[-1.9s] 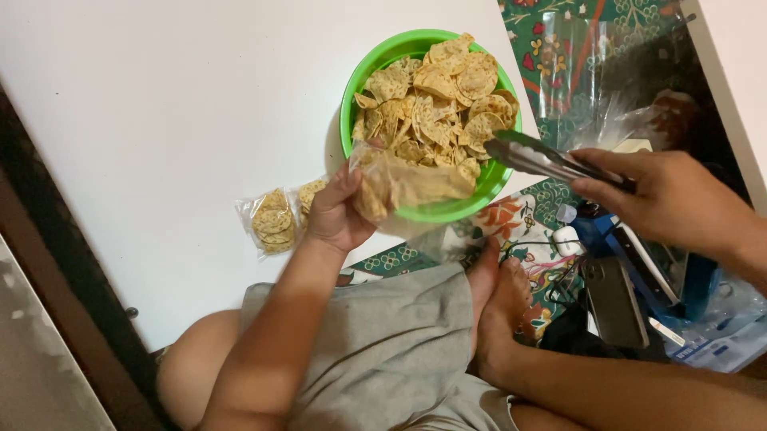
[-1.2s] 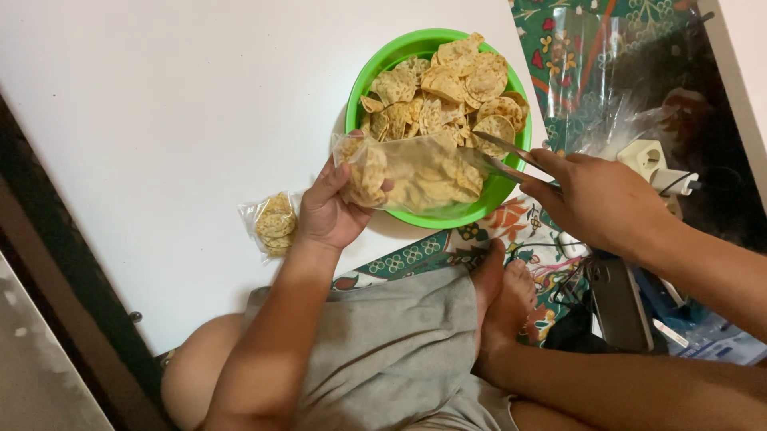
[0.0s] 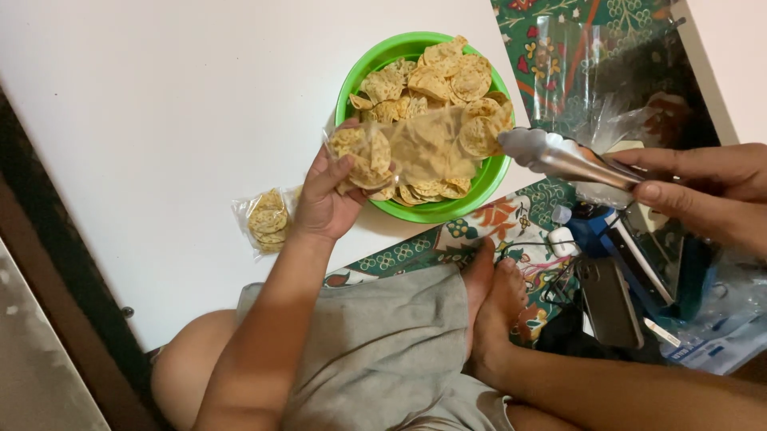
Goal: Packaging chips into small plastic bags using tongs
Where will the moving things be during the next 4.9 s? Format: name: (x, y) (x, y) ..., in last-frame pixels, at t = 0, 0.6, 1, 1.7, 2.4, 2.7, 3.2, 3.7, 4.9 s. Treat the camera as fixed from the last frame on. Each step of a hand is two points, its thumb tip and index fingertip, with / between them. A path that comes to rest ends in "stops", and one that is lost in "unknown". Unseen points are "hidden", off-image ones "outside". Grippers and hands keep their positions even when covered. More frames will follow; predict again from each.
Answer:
metal tongs: (581, 164) (555, 185) (545, 164) (511, 144) (550, 147) (590, 142) (538, 193) (578, 134) (572, 80)
small clear bag of chips: (378, 156) (404, 174) (383, 148) (379, 161) (373, 158) (372, 147) (395, 175) (397, 170) (455, 190)
left hand: (352, 162)/(354, 124) (377, 176)/(390, 138) (343, 156)/(355, 121) (341, 169)/(348, 129) (339, 167)/(346, 126) (344, 165)/(345, 123) (383, 189)/(384, 141) (360, 186)/(382, 133) (447, 221)/(436, 172)
right hand: (645, 197)/(615, 157) (604, 214)/(573, 167) (575, 190)/(565, 151) (521, 163)/(529, 142) (584, 170)/(578, 148) (655, 178)/(623, 144) (586, 220)/(560, 184) (639, 169)/(595, 141) (547, 175)/(543, 114)

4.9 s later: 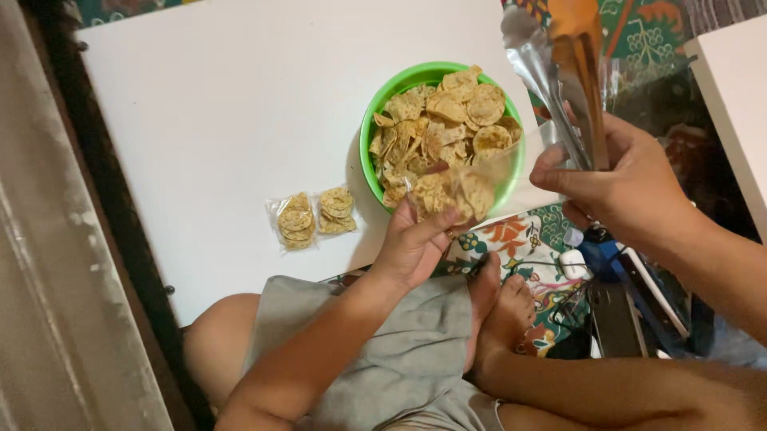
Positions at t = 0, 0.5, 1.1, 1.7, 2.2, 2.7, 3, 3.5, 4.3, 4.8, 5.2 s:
metal tongs: (570, 96) (686, 66) (633, 112) (637, 119) (605, 132) (628, 86) (555, 135) (552, 143) (617, 124) (610, 125) (596, 116)
small clear bag of chips: (461, 189) (555, 198) (585, 239) (584, 279) (565, 323) (552, 294) (554, 301) (520, 253) (215, 175) (242, 175) (242, 206)
left hand: (452, 218)/(447, 174) (489, 226)/(489, 187) (558, 267)/(532, 194) (549, 235)/(537, 229) (558, 254)/(531, 222) (521, 247)/(508, 245) (542, 283)/(513, 293) (468, 196)/(476, 188) (213, 180)/(176, 170) (242, 169)/(209, 160) (349, 218)/(344, 196)
right hand: (545, 179)/(545, 126) (622, 162)/(639, 69) (586, 195)/(607, 129) (570, 209)/(598, 114) (540, 230)/(563, 129) (568, 172)/(566, 103) (538, 203)/(513, 154) (519, 239)/(528, 151) (562, 214)/(565, 134) (561, 209)/(558, 142) (608, 164)/(557, 130)

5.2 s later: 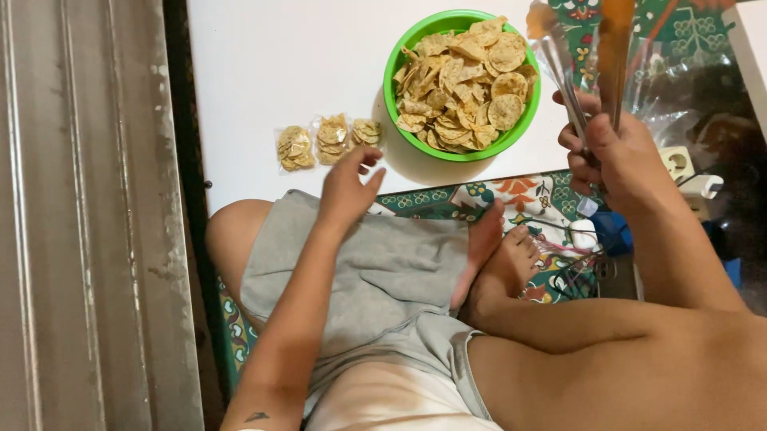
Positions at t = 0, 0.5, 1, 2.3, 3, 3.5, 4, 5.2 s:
metal tongs: (587, 78) (614, 92) (593, 159) (633, 147) (512, 173) (498, 155) (534, 130) (555, 149)
empty clear plastic bag: hidden hidden hidden (535, 229) (458, 245) (458, 238) (470, 215) (477, 175)
grey cloth: (354, 263) (354, 263) (354, 263) (354, 263) (354, 263) (354, 263) (354, 263) (349, 246)
left hand: (381, 176)/(379, 158) (441, 282)/(450, 253) (443, 279)/(449, 258) (515, 249)/(503, 164) (436, 250)/(432, 243) (449, 229)/(445, 215) (457, 242)/(458, 229) (445, 276)/(441, 264)
right hand: (591, 112)/(560, 98) (581, 134)/(582, 109) (591, 188)/(623, 162) (569, 210)/(567, 161) (510, 225)/(503, 197) (486, 211)/(478, 175) (504, 190)/(510, 151) (522, 173)/(521, 131)

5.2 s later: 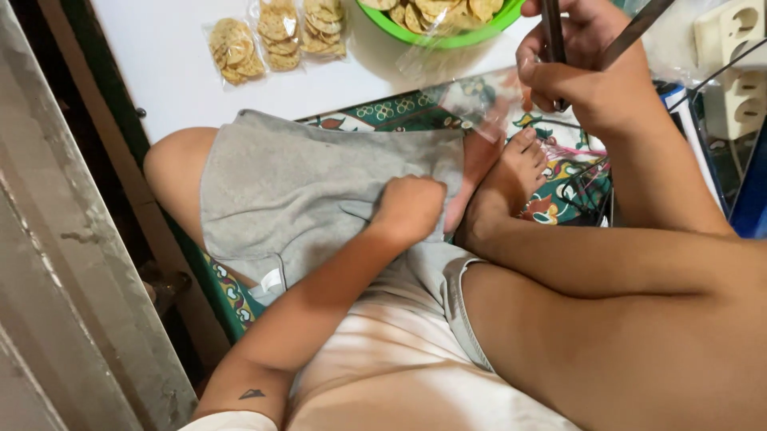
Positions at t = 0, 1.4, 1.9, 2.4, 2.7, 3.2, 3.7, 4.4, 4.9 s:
metal tongs: (578, 36) (563, 34) (559, 35) (550, 23) (538, 20) (554, 14) (525, 18) (516, 21) (520, 24)
empty clear plastic bag: (470, 86) (483, 104) (483, 106) (478, 107) (480, 107) (450, 118) (434, 109) (432, 101) (431, 98)
grey cloth: (324, 192) (379, 186) (406, 193) (402, 200) (410, 219) stops
left hand: (439, 211)/(434, 198) (456, 221)/(458, 207) (501, 290)/(513, 265) (499, 282)/(501, 275) (495, 227)/(492, 207) (442, 116)/(452, 94) (459, 122)/(464, 103) (463, 108)/(457, 99) (458, 105)/(453, 102)
right hand: (529, 77)/(530, 13) (516, 96)/(508, 36) (516, 104)/(503, 48) (514, 105)/(503, 55) (503, 108)/(492, 55) (513, 101)/(506, 43) (489, 110)/(485, 50) (484, 111)/(486, 53) (491, 108)/(489, 57)

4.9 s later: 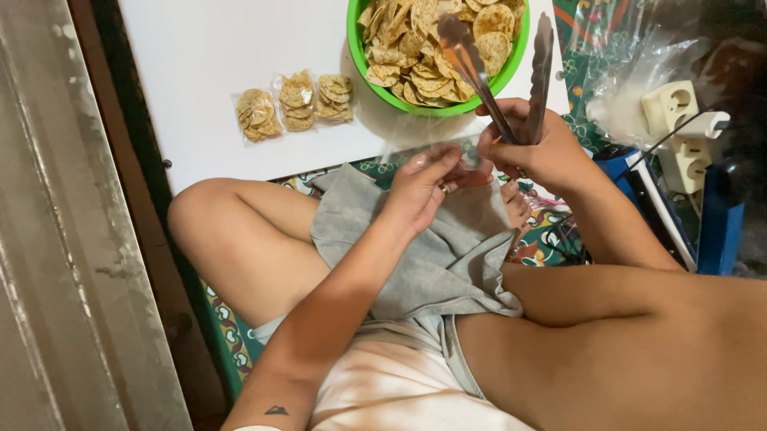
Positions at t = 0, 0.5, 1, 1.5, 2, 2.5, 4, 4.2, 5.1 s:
metal tongs: (506, 86) (508, 85) (509, 79) (507, 81) (514, 78) (506, 85) (505, 87) (504, 87) (553, 88)
left hand: (455, 150)/(451, 147) (450, 137)/(441, 141) (454, 135)/(445, 143) (450, 136)/(441, 129) (450, 132)/(434, 127) (448, 133)/(430, 132) (449, 133)/(430, 129) (460, 134)/(441, 127) (442, 134)/(436, 117)
right hand: (484, 154)/(481, 111) (480, 156)/(478, 106) (479, 150)/(480, 105) (483, 151)/(483, 107) (482, 147)/(485, 101) (478, 151)/(476, 106) (479, 157)/(475, 111) (475, 156)/(474, 111) (502, 130)/(514, 86)

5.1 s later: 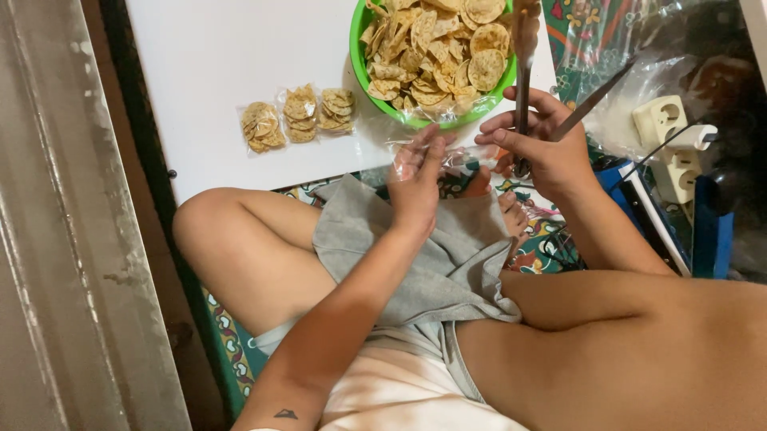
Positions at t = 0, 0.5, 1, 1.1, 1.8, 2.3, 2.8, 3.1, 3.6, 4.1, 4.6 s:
metal tongs: (545, 96) (518, 109) (491, 142) (491, 142) (542, 72) (519, 99) (519, 111) (508, 127) (508, 120) (539, 119) (533, 148)
empty clear plastic bag: (437, 141) (419, 151) (447, 172) (448, 172) (412, 167) (404, 153) (421, 196) (403, 171) (413, 171) (417, 168) (427, 161)
left hand: (439, 142)/(432, 125) (410, 135)/(353, 124) (461, 205)/(450, 152) (458, 199)/(447, 159) (429, 186)/(422, 144) (423, 174)/(407, 132) (429, 221)/(423, 181) (414, 194)/(402, 143) (416, 188)/(409, 135) (414, 186)/(411, 131) (424, 184)/(429, 122)
right hand: (497, 137)/(507, 94) (484, 178)/(476, 135) (477, 203)/(459, 162) (476, 203)/(458, 161) (550, 101)/(529, 92) (548, 114)/(518, 116) (530, 131)/(549, 100) (521, 137)/(536, 116) (532, 132)/(553, 129) (562, 132)/(581, 114) (564, 160)/(571, 138)

